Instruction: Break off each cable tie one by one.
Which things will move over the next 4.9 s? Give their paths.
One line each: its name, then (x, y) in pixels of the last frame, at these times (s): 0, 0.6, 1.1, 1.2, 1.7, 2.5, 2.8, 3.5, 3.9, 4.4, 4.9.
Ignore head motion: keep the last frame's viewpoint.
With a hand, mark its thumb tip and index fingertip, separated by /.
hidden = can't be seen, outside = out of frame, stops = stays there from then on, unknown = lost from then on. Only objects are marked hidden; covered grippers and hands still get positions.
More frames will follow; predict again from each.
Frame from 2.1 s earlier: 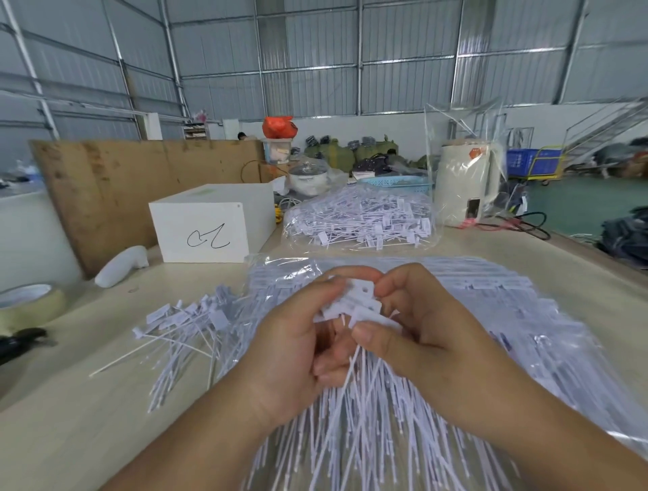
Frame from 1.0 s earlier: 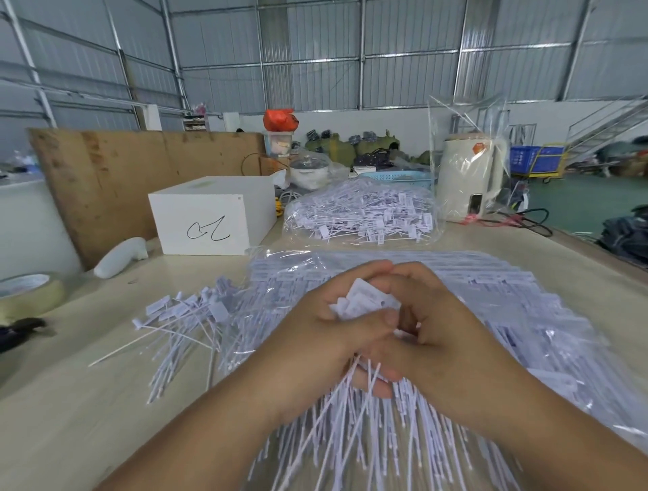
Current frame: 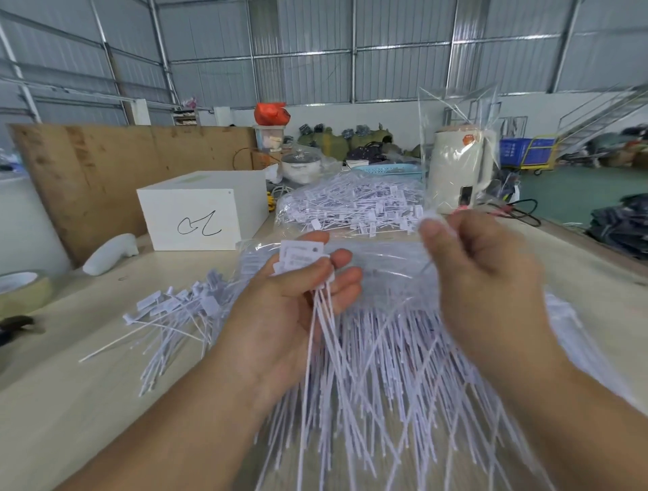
bunch of white cable ties: (306, 268) (349, 293) (336, 286) (333, 284) (326, 274) (338, 292) (332, 280) (357, 292) (333, 288) (326, 273) (345, 292)
left hand: (338, 268)/(337, 235) (392, 303)/(394, 281) (376, 300)/(380, 271) (380, 299)/(377, 269) (358, 260)/(348, 259) (370, 277)/(372, 280) (355, 264)/(356, 265) (369, 268)/(387, 275) (367, 288)/(359, 268) (349, 261)/(350, 254) (388, 283)/(392, 280)
right hand: (418, 225)/(433, 267) (345, 321)/(358, 244) (354, 313)/(350, 339) (357, 305)/(347, 327) (352, 285)/(341, 308) (359, 293)/(379, 330) (361, 273)/(369, 314) (344, 308)/(362, 240) (345, 313)/(343, 321) (375, 252)/(373, 281) (358, 313)/(350, 258)

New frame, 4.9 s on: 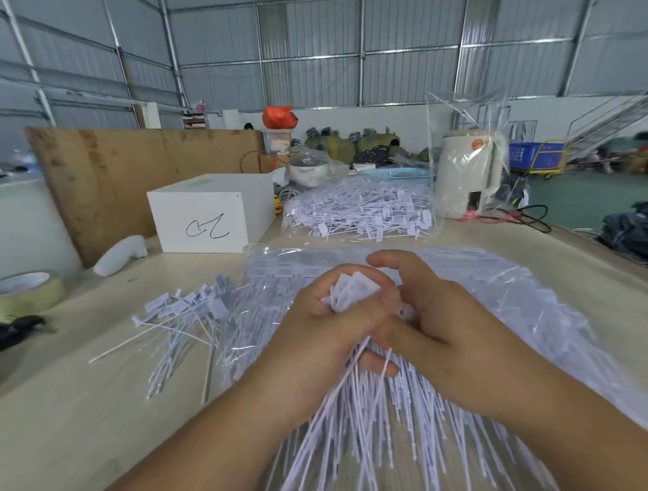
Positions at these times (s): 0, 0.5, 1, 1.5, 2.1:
bunch of white cable ties: (353, 299) (339, 289) (318, 281) (343, 295) (343, 288)
left hand: (397, 291)/(401, 287) (389, 296)/(374, 276) (349, 269)/(341, 261) (372, 291)/(364, 267) (382, 277)/(374, 274)
right hand: (366, 320)/(358, 264) (363, 306)/(355, 337) (400, 258)/(421, 295) (344, 321)/(352, 293) (367, 290)/(373, 331)

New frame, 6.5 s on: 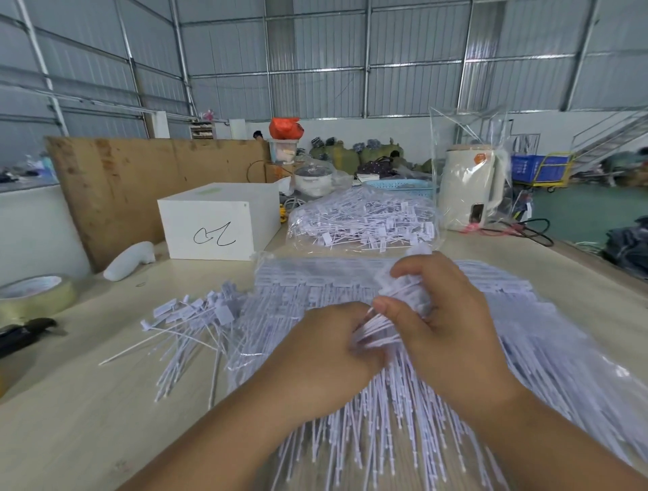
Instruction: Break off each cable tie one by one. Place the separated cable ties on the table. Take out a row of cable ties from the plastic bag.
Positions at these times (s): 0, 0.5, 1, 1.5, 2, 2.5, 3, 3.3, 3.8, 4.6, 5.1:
bunch of white cable ties: (395, 306) (260, 226) (228, 293) (217, 311) stops
row of white cable ties: hidden hidden hidden hidden hidden (363, 331) (369, 329) (385, 297) (370, 338) (350, 292) (371, 290)
clear plastic bag of cable tie rows: (456, 334) (456, 334) (456, 334) (456, 334) (446, 329) (448, 331) (445, 332) (442, 333) (448, 333) (441, 328) (436, 323)
left hand: (390, 344)/(384, 333) (252, 263)/(251, 292) (216, 306)/(213, 314) (347, 335)/(339, 300) (318, 289)/(334, 288) (342, 309)/(350, 306) (340, 301)/(345, 282) (331, 311)/(329, 301) (371, 297)/(384, 304) (304, 281)/(311, 277) (320, 282)/(322, 296)
right hand: (379, 297)/(389, 277) (341, 337)/(342, 334) (337, 351)/(335, 317) (347, 340)/(353, 305) (377, 322)/(377, 316) (356, 340)/(357, 304) (374, 331)/(374, 323) (399, 306)/(412, 312) (399, 334)/(378, 307) (416, 305)/(437, 322) (402, 293)/(388, 270)

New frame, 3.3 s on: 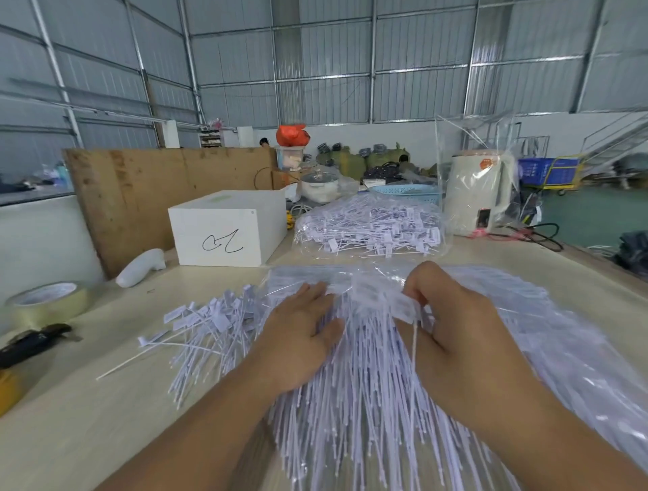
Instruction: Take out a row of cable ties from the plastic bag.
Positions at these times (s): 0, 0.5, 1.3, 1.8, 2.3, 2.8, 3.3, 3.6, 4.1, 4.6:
row of white cable ties: (387, 304) (373, 344) (353, 299) (374, 297) (331, 308) (367, 305) (376, 290) (377, 297) (382, 301) (352, 303)
clear plastic bag of cable tie rows: (446, 339) (448, 340) (442, 335) (436, 330) (433, 334) (430, 335) (426, 334) (434, 332) (458, 334) (458, 334)
left hand: (335, 317)/(333, 308) (372, 305)/(386, 311) (309, 288)/(315, 284) (324, 289)/(326, 303) (244, 260)/(243, 264) (313, 305)/(318, 311) (328, 286)/(330, 295) (337, 295)/(341, 289) (387, 314)/(393, 287) (396, 324)/(395, 303)
right hand: (401, 313)/(414, 319) (402, 340)/(381, 313) (419, 311)/(439, 329) (403, 301)/(390, 278) (366, 334)/(371, 297) (375, 307)/(381, 309) (400, 286)/(395, 266) (402, 305)/(397, 287) (384, 312)/(380, 277) (417, 339)/(375, 310)

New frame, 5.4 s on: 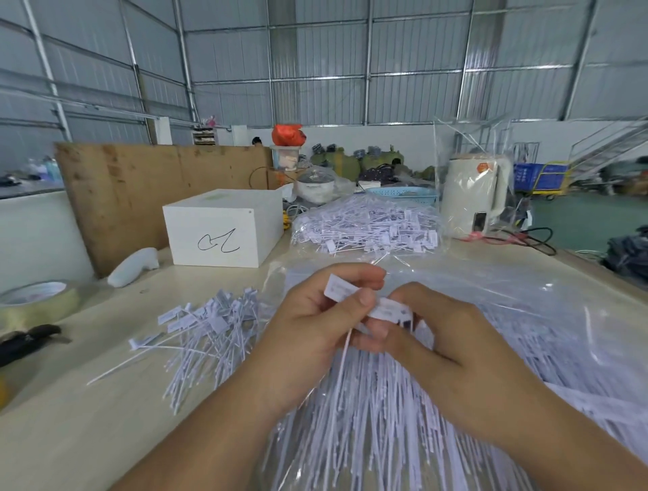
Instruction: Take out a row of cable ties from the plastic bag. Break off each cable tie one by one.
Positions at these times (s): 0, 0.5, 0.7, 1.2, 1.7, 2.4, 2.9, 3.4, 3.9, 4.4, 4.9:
row of white cable ties: (370, 306) (381, 326) (381, 317) (342, 315) (382, 320) (367, 327) (338, 310) (382, 336) (368, 331) (368, 326) (355, 324)
left hand: (383, 296)/(391, 283) (375, 303)/(382, 323) (368, 293)/(377, 313) (352, 291)/(355, 301) (364, 278)/(408, 305) (388, 296)/(391, 324) (332, 276)/(351, 296) (389, 298)/(413, 331) (387, 312)/(399, 316) (381, 318)/(391, 315) (405, 324)/(396, 332)
right hand: (369, 319)/(370, 322) (380, 340)/(378, 343) (380, 327)/(376, 339) (395, 303)/(412, 317) (382, 335)/(385, 318) (381, 334)/(374, 357) (409, 285)/(417, 319) (367, 343)/(380, 294) (369, 337)/(369, 316) (383, 344)/(394, 361) (378, 352)/(375, 374)

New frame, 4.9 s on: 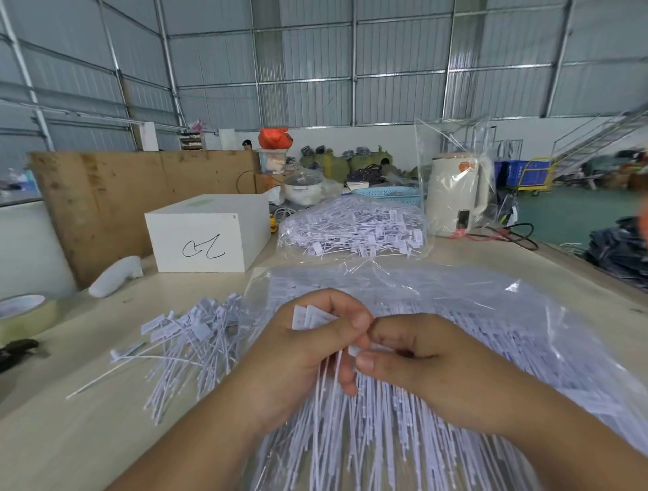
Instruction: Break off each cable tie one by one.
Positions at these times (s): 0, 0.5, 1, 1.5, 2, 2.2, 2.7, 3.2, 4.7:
row of white cable ties: (329, 326) (340, 319) (347, 334) (328, 323) (339, 320) (337, 318) (355, 306) (349, 342) (342, 330)
left hand: (376, 324)/(368, 332) (349, 278)/(344, 311) (358, 290)/(359, 311) (369, 315)/(386, 311) (377, 332)/(374, 319) (368, 323)/(376, 319) (379, 303)/(386, 310) (346, 294)/(362, 332) (361, 333)/(373, 327)
right hand: (353, 352)/(351, 375) (355, 322)/(349, 352) (346, 345)/(351, 319) (355, 330)/(350, 311) (362, 345)/(365, 348) (357, 347)/(347, 351) (377, 331)/(387, 344) (363, 332)/(374, 355) (364, 338)/(368, 362)

